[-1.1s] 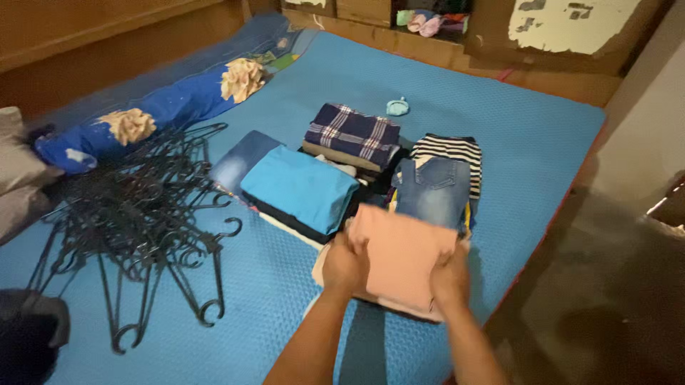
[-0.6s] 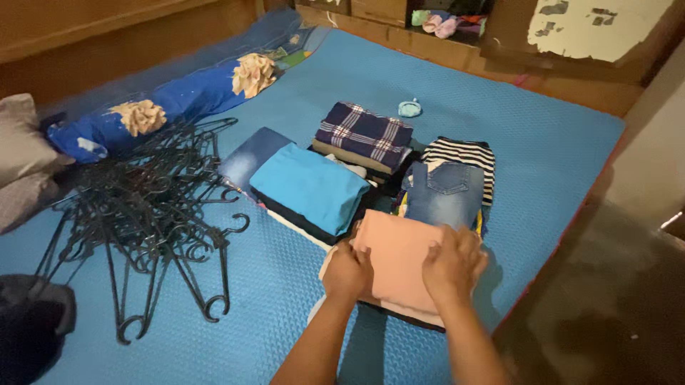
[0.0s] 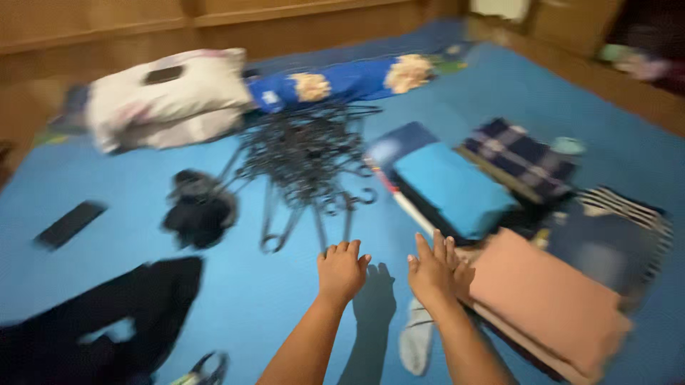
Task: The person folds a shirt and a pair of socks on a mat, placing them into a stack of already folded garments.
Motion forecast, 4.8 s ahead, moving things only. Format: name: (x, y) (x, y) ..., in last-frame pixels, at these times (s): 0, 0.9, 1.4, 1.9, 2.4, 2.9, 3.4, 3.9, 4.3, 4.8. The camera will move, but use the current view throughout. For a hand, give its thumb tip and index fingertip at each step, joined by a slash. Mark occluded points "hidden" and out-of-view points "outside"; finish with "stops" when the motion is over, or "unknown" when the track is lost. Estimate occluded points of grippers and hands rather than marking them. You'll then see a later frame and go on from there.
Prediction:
gray bra: (209, 189) (209, 189) (209, 189) (209, 189) (209, 189) (209, 189) (223, 207) (269, 251) (272, 260) (289, 264)
black bra: (196, 220) (196, 220) (196, 220) (196, 220) (196, 220) (196, 220) (218, 238) (247, 277) (242, 301) (211, 275)
left hand: (367, 257)/(357, 244) (125, 378)/(78, 363) (201, 322)/(175, 299) (238, 297)/(218, 277) (245, 245)/(224, 218) (246, 228)/(226, 218) (249, 259)/(239, 257) (254, 267)/(261, 283) (205, 245)/(226, 263) (241, 273)/(227, 269)
right hand: (411, 259)/(420, 236) (182, 357)/(163, 327) (250, 329)/(239, 296) (262, 303)/(248, 271) (263, 300)/(258, 275) (264, 303)/(254, 275) (268, 299)/(259, 279) (289, 248)/(288, 244) (283, 253)/(280, 229) (304, 243)/(308, 242)

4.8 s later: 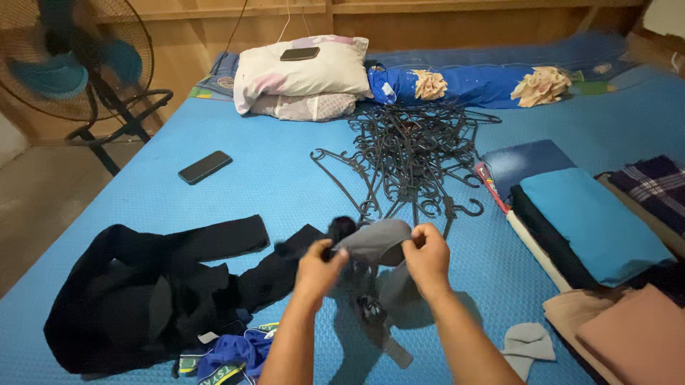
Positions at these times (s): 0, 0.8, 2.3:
gray bra: (380, 255) (374, 289) (384, 272)
black bra: (321, 244) (302, 293) hidden
left hand: (346, 250)/(331, 242) (366, 275)/(371, 271) (338, 256)/(341, 269)
right hand: (407, 239)/(412, 238) (389, 259)/(383, 247) (427, 228)/(391, 232)

